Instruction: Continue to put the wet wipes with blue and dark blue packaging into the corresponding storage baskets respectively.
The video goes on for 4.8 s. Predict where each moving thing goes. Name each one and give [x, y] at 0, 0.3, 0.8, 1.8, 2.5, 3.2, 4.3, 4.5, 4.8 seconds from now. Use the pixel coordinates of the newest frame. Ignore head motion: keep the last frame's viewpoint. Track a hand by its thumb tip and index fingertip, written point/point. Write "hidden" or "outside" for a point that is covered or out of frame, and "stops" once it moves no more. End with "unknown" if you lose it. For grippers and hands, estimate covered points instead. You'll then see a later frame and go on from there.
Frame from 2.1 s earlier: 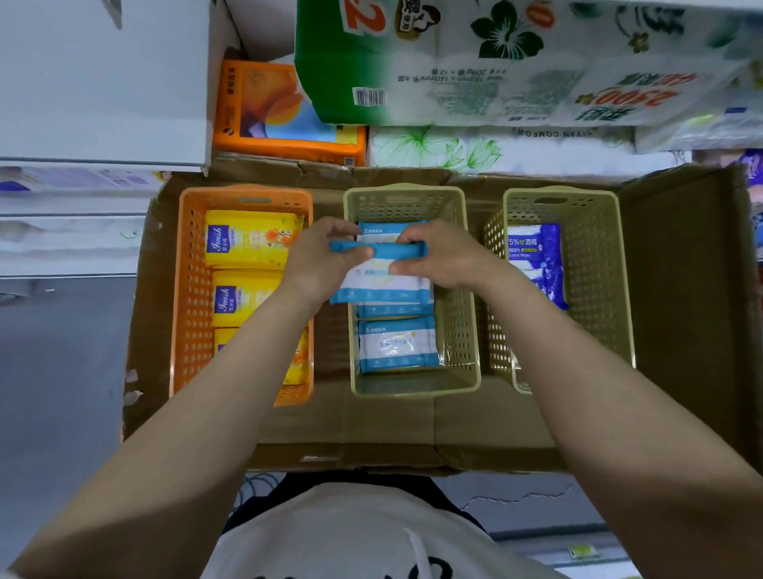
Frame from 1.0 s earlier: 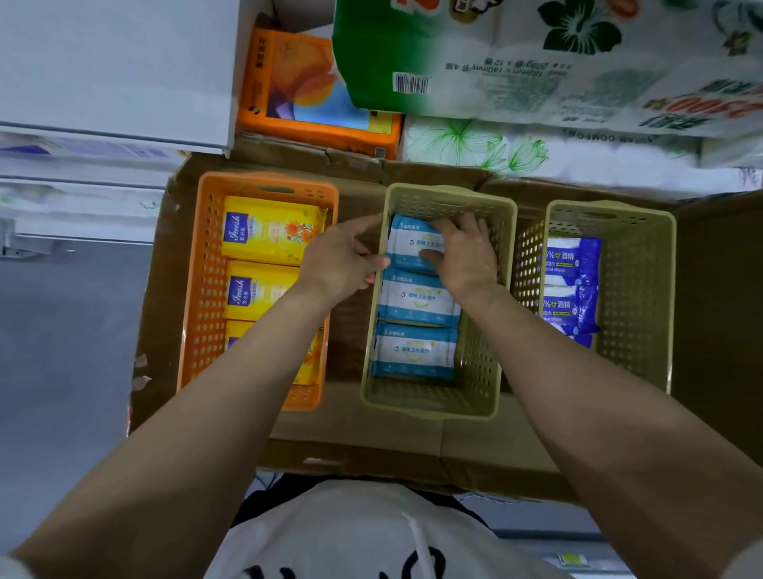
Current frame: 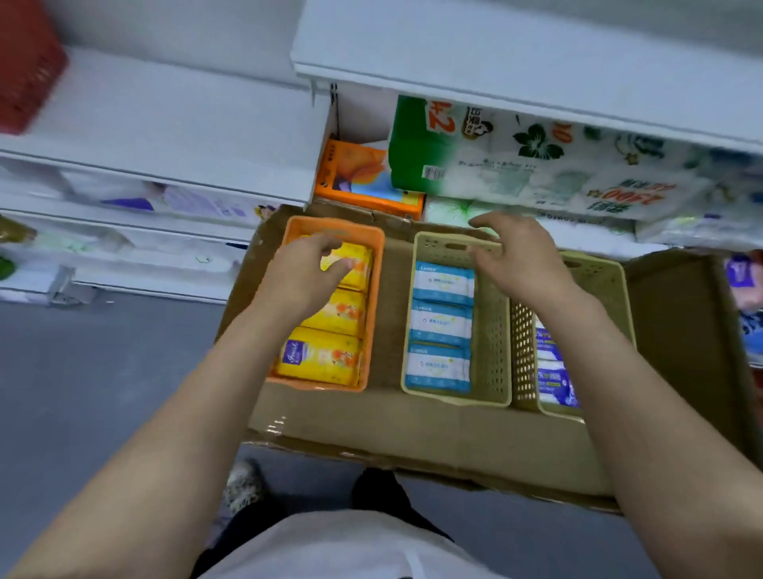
left hand: [352, 258]/[339, 240] [134, 276]/[133, 241] outside outside outside outside outside outside outside
right hand: [470, 246]/[472, 220] [342, 281]/[348, 240] outside outside outside outside outside outside outside

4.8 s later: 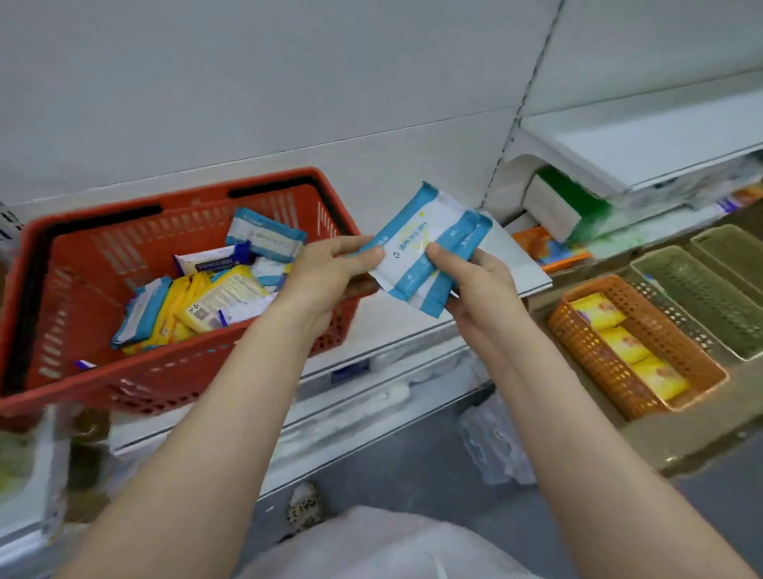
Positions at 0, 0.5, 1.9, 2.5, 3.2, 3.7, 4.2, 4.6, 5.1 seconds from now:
light blue wet wipe pack: [451, 263] outside [668, 317] [659, 319] [659, 316] [659, 316] [659, 316] [659, 316] hidden
light blue wet wipe pack: [414, 241] [744, 392] [691, 295] [683, 298] [709, 332] [704, 343] [705, 344] [715, 341] [715, 341]
left hand: [381, 256]/[374, 247] [713, 390]/[695, 379] [687, 290]/[662, 297] [672, 295]/[658, 297] [677, 302]/[650, 294] [677, 303]/[645, 294] [676, 304]/[646, 296] [702, 291]/[669, 294] [695, 390]/[654, 368]
right hand: [426, 254]/[426, 245] outside [688, 301]/[676, 294] [666, 288]/[658, 284] [700, 325]/[681, 320] [693, 333]/[683, 325] [694, 332]/[687, 328] [713, 288]/[694, 282] outside/[758, 281]

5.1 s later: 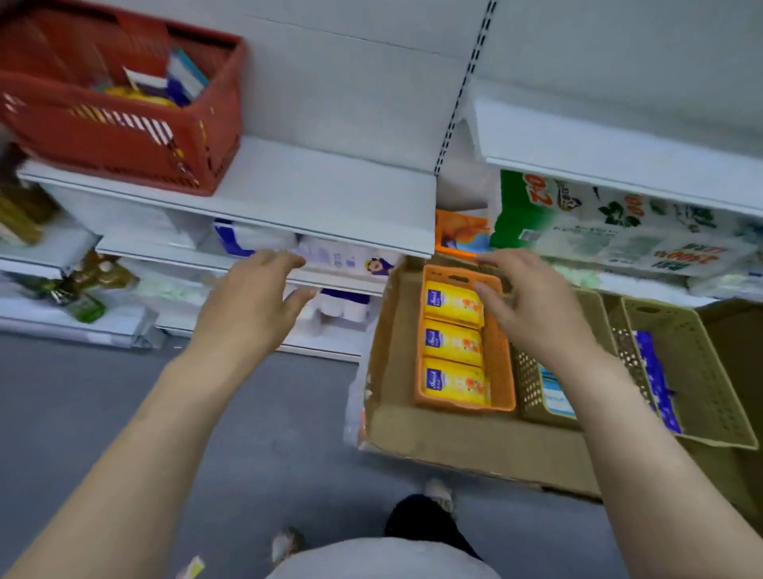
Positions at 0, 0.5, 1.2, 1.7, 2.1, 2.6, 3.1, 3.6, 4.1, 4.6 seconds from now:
light blue wet wipe pack: [187, 73] [187, 73] [187, 73] [185, 70] [190, 66] [179, 60] [161, 46] [131, 24] [172, 30] [380, 329]
dark blue alcohol wipe pack: [153, 84] [153, 84] [153, 84] [153, 84] [156, 87] [150, 111] [125, 50] [121, 37] [144, 26] [310, 273]
left hand: [309, 288]/[299, 259] [118, 159]/[112, 139] [101, 55]/[104, 46] [124, 59]/[129, 59] [146, 86]/[157, 79] [150, 101]/[156, 100] [126, 42]/[121, 36] [117, 36]/[123, 24] [136, 25]/[138, 25] [298, 275]/[322, 251]
right hand: [479, 286]/[480, 260] [273, 164]/[279, 149] [159, 63]/[177, 57] [189, 64]/[201, 70] [196, 47]/[205, 64] [179, 44]/[195, 55] [148, 43]/[190, 29] [108, 13]/[134, 34] [163, 34]/[171, 28] [361, 328]/[390, 330]

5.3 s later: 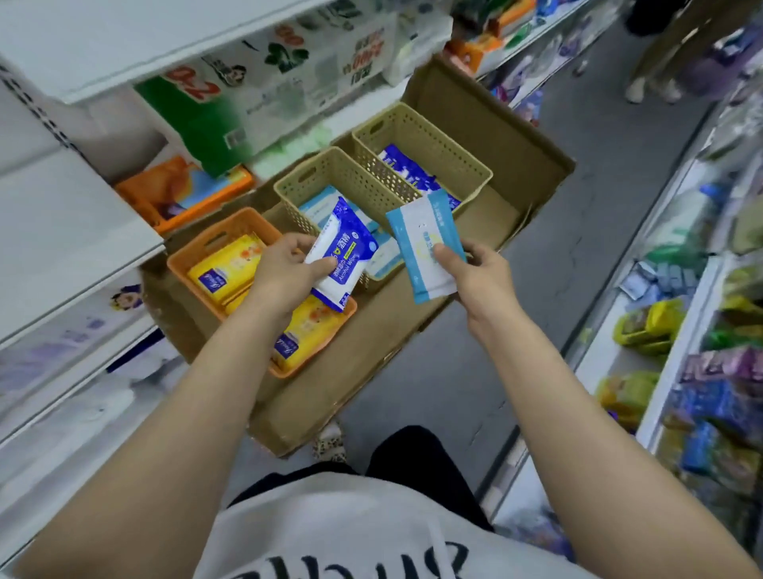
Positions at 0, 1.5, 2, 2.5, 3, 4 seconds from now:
light blue wet wipe pack: [427, 246] [318, 204] [325, 193] stops
dark blue alcohol wipe pack: [341, 253] [303, 227] [351, 173] [394, 149] [386, 158] [393, 152]
left hand: [338, 258]/[322, 248] [286, 222]/[277, 229] [335, 166]/[323, 171] [397, 159]/[379, 165] [391, 167]/[378, 168] [395, 157]/[373, 159]
right hand: [433, 248]/[442, 242] [325, 202]/[317, 192] [348, 163]/[337, 162] [397, 136]/[393, 138] [385, 145]/[375, 144] [392, 145]/[376, 135]

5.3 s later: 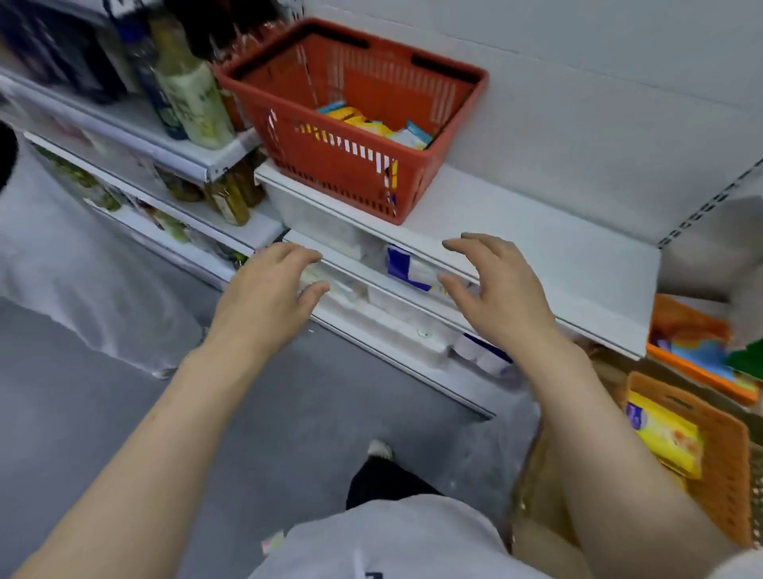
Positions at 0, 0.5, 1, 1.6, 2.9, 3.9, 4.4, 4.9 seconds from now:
dark blue alcohol wipe pack: hidden [333, 111] [359, 155] [357, 84] [374, 97] [373, 61] [480, 240] outside
light blue wet wipe pack: hidden hidden [304, 137] [304, 137] [304, 143] [338, 72] [423, 192] [645, 511]
left hand: [324, 281]/[317, 254] [299, 103]/[300, 91] [318, 97]/[322, 91] [361, 63]/[364, 53] [312, 144]/[318, 145] [348, 61]/[342, 60] [415, 206]/[444, 178] [626, 500]/[633, 471]
right hand: [446, 275]/[448, 246] [363, 96]/[373, 78] [352, 141]/[373, 137] [354, 76]/[362, 85] [373, 76]/[385, 98] [389, 58]/[401, 71] [514, 244]/[517, 242] outside

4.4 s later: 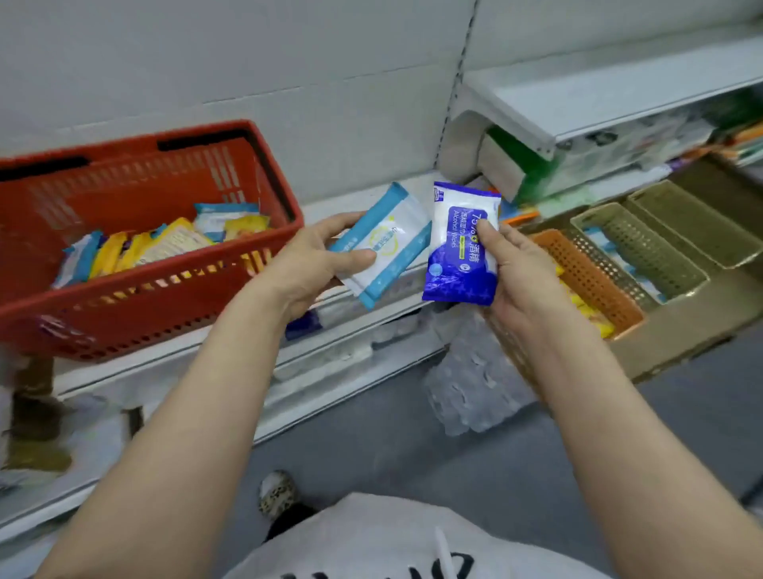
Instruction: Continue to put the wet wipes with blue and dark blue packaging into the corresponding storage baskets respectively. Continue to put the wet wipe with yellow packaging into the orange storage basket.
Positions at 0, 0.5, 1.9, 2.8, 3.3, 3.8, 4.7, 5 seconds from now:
dark blue alcohol wipe pack: [463, 244] [718, 325] [676, 226] [667, 239] [667, 239] [667, 239] [667, 239] hidden
light blue wet wipe pack: [381, 245] [639, 301] [671, 214] [668, 218] [618, 260] [607, 267] [628, 261] [628, 261]
left hand: [373, 262]/[377, 223] [619, 306]/[606, 291] [662, 211]/[647, 216] [658, 212]/[643, 214] [608, 253]/[589, 249] [605, 253]/[586, 250] [637, 235]/[610, 237] [622, 276]/[597, 268]
right hand: [471, 228]/[468, 225] [720, 318]/[718, 316] [667, 227]/[656, 222] [660, 218]/[644, 216] [612, 253]/[597, 248] [602, 256]/[597, 251] [650, 201]/[635, 195] [656, 214]/[640, 203]

